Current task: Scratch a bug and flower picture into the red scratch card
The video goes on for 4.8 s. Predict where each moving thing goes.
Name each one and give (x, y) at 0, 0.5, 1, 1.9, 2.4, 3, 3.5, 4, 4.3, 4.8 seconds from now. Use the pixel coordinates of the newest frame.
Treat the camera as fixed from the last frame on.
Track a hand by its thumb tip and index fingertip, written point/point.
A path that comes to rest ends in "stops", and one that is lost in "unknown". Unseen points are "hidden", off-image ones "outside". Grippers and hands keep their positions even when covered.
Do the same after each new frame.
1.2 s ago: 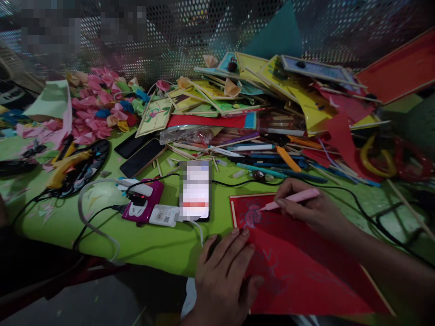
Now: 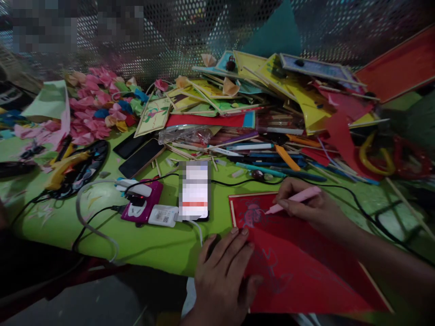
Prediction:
right hand: (275, 200)/(281, 208) (275, 204)/(283, 210) (275, 208)/(281, 216) (275, 207)/(280, 216) (277, 205)/(282, 210) (276, 200)/(281, 207) (274, 200)/(280, 206) (274, 199)/(280, 205) (275, 200)/(282, 206) (275, 203)/(282, 209)

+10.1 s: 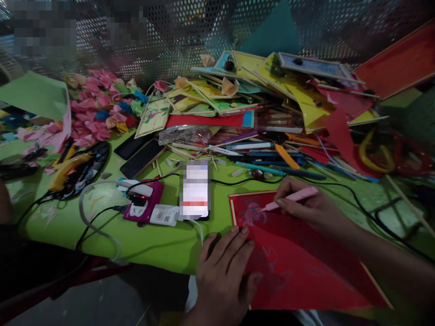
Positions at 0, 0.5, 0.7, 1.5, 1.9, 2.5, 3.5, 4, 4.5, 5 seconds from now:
right hand: (274, 199)/(280, 206) (272, 200)/(278, 207) (274, 199)/(281, 207) (273, 202)/(279, 208) (273, 204)/(279, 211) (272, 205)/(277, 213) (273, 207)/(280, 213) (274, 209)/(281, 214) (274, 206)/(281, 212) (274, 207)/(280, 217)

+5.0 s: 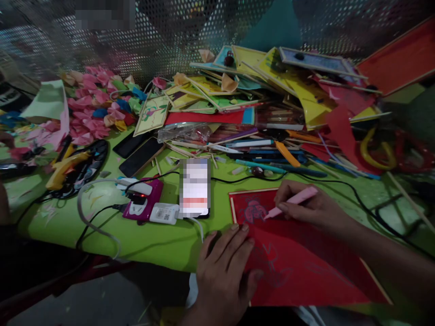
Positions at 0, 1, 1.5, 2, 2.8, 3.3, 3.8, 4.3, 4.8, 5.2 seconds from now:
right hand: (274, 205)/(280, 215) (274, 201)/(279, 211) (275, 200)/(281, 207) (272, 200)/(277, 209) (275, 199)/(280, 206) stops

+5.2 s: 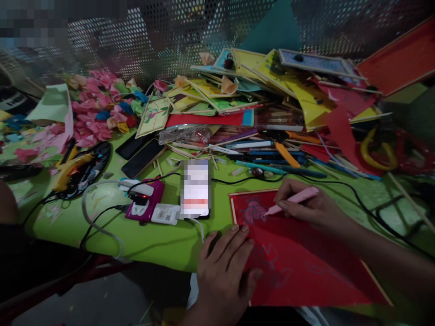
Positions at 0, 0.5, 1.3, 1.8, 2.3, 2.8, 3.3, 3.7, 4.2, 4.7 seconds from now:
pink scratch pen: (292, 202) (290, 202) (291, 202) (292, 202) (291, 204) (291, 201) (292, 200) (291, 202) (302, 196) (308, 186)
right hand: (275, 201)/(281, 209) (274, 203)/(280, 209) (275, 202)/(281, 211) (275, 202)/(280, 210) (273, 204)/(280, 211) (275, 202)/(279, 210) (275, 201)/(281, 210) (276, 203)/(280, 212) (286, 195)/(288, 199) (294, 184)/(294, 186)

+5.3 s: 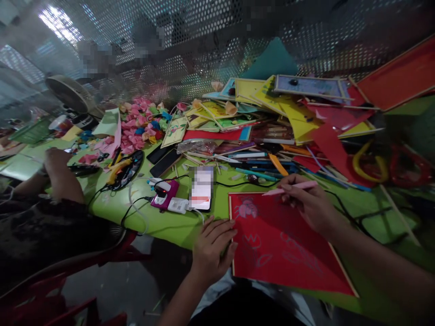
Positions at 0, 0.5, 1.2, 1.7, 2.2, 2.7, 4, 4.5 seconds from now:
pink scratch pen: (290, 188) (290, 186) (282, 204) (279, 208) (278, 207) (279, 208) stops
left hand: (233, 240)/(240, 234) (237, 250)/(243, 235) (240, 247)/(245, 234) stops
right hand: (280, 183)/(282, 189) (282, 183)/(283, 187) (272, 203)/(273, 205) (268, 207)/(273, 211) (267, 208)/(272, 211) (267, 209)/(272, 213) stops

